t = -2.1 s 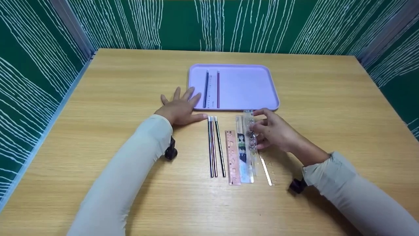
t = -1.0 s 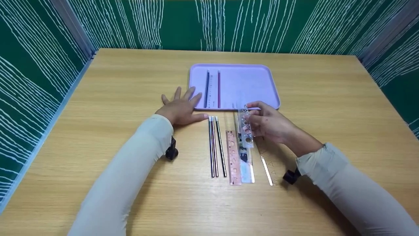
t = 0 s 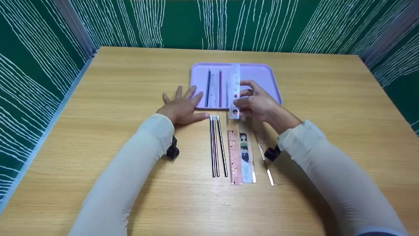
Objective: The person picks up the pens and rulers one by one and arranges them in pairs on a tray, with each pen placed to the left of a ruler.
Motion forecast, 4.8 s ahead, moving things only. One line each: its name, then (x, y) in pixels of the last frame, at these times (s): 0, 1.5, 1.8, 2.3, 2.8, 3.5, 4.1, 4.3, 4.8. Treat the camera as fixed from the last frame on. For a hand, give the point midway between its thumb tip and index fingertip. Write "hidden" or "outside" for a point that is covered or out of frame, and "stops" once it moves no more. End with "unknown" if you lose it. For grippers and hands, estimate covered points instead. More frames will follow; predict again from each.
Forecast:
clear ruler with pink cartoon print: (234, 91) (227, 88) stops
right hand: (244, 92) (238, 86) (238, 88) (239, 87) (238, 90) (233, 110) (228, 121) (225, 125) (226, 129)

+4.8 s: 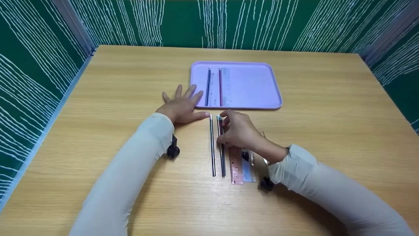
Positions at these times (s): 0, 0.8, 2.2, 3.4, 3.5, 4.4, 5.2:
dark striped pencil: (222, 145) (234, 136) (244, 95) (237, 72) (238, 73) (236, 81) (235, 86)
right hand: (227, 128) (237, 123) (251, 96) (245, 84) (245, 82) (242, 90) (241, 95)

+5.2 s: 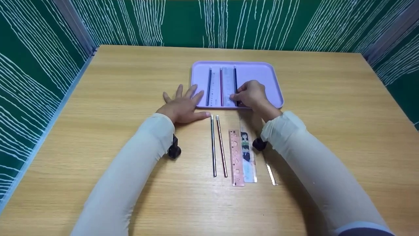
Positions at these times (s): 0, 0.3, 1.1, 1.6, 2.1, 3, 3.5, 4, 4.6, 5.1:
right hand: (242, 95) (242, 95) (264, 113) (269, 130) (271, 137) (272, 143) (272, 143) (273, 143) (273, 137) (273, 133)

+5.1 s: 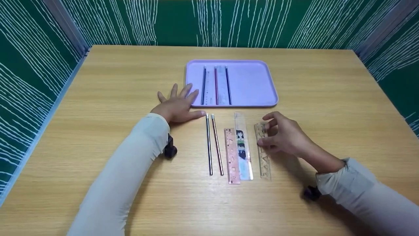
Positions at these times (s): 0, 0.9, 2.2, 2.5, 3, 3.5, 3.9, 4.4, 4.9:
clear stencil ruler: (263, 151) (262, 145) (259, 135) (258, 133) (256, 122) (253, 111) (250, 105) (248, 98) (246, 93)
right hand: (268, 130) (269, 125) (266, 118) (265, 114) (263, 108) (261, 99) (259, 93) (256, 88) (255, 82)

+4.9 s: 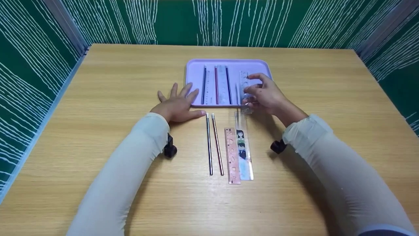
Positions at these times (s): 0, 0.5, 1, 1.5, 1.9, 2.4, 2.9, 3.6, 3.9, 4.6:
clear stencil ruler: (246, 92) (243, 88) (241, 85) (240, 84) (240, 83) (237, 85) stops
right hand: (255, 82) (254, 77) (252, 75) (251, 74) (250, 73) (248, 77) (247, 77) (248, 77) (248, 78) (254, 101)

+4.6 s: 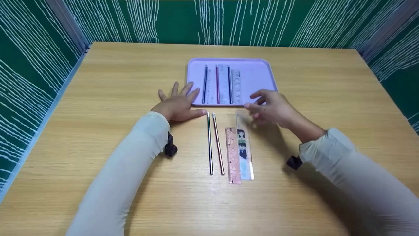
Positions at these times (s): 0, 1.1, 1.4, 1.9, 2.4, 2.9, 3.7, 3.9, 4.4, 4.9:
ruler with anime girl picture: (244, 145) (244, 145) (245, 145) (244, 146) (244, 146) (252, 140) (254, 138) (253, 135) (251, 131) (255, 120)
right hand: (255, 101) (251, 119) (251, 122) (251, 122) (253, 121) (255, 119) (260, 121) (259, 119) (259, 114) (262, 106)

